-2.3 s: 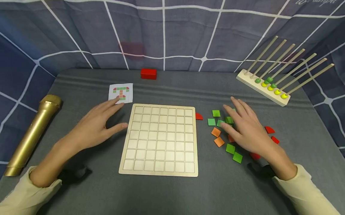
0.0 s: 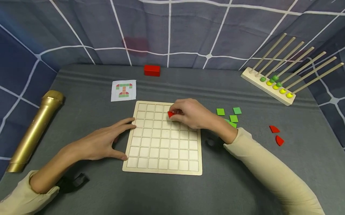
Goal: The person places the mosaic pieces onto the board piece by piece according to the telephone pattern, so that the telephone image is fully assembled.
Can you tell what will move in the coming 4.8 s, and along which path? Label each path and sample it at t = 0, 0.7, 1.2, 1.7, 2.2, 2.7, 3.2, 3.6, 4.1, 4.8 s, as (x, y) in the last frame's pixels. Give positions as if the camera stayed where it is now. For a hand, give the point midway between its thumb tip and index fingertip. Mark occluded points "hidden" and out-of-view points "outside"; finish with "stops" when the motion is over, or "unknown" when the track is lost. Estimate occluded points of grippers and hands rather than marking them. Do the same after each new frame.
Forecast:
red quarter-circle mosaic tile: (171, 114) (155, 115) (153, 114) (151, 113) stops
right hand: (168, 118) (149, 116) (148, 116) (147, 117) (146, 118) (146, 118) (147, 118) (148, 118) (152, 111) (202, 116)

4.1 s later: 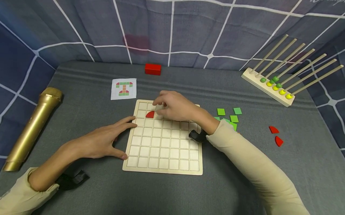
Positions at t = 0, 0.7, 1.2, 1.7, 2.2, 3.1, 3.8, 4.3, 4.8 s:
lime green square mosaic tile: (221, 112) (221, 112) (221, 112) (221, 112) (221, 112) (221, 112) (220, 112) (224, 104) (210, 104)
right hand: (153, 110) (203, 116) (222, 114) (222, 112) (220, 112) (220, 113) (218, 113) (223, 104) (207, 105)

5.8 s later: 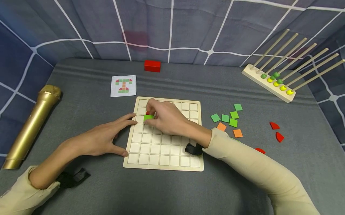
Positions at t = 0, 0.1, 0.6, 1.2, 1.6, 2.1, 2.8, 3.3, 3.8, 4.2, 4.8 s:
mint green square mosaic tile: (225, 118) (225, 118) (225, 118) (225, 118) (225, 118) (225, 118) (225, 118) (225, 118) (225, 118) (226, 118) (220, 114)
right hand: (144, 118) (145, 119) (145, 120) (145, 122) (145, 120) (147, 120) (156, 120) (207, 109) (225, 118) (225, 119) (219, 116)

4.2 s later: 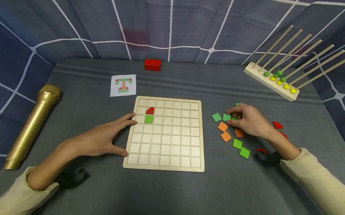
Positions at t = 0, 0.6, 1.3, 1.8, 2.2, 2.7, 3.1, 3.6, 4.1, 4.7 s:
mint green square mosaic tile: (227, 118) (221, 113) (168, 112) (158, 112) stops
right hand: (226, 119) (220, 115) (166, 114) (155, 113) (158, 112) (158, 112) (173, 105) (208, 107) (215, 117) (215, 119)

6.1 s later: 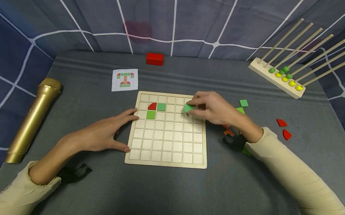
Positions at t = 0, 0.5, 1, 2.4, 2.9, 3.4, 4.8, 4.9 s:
mint green square mosaic tile: (189, 109) (170, 107) stops
mint green square mosaic tile: (244, 103) (244, 103) (244, 103) (244, 103) (244, 103) (244, 103) (227, 98) (220, 98)
right hand: (187, 110) (167, 109) (167, 109) (179, 105) (221, 96) (242, 97) (227, 99) (219, 100)

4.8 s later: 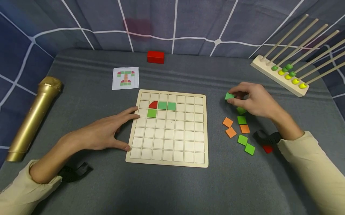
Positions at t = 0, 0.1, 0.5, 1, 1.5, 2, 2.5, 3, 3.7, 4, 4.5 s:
mint green square mosaic tile: (229, 96) (222, 97) (191, 103) (180, 106) stops
right hand: (228, 98) (221, 98) (189, 105) (176, 105) (177, 104) (177, 105) (177, 105) (185, 102) (230, 100) (261, 104) (286, 118)

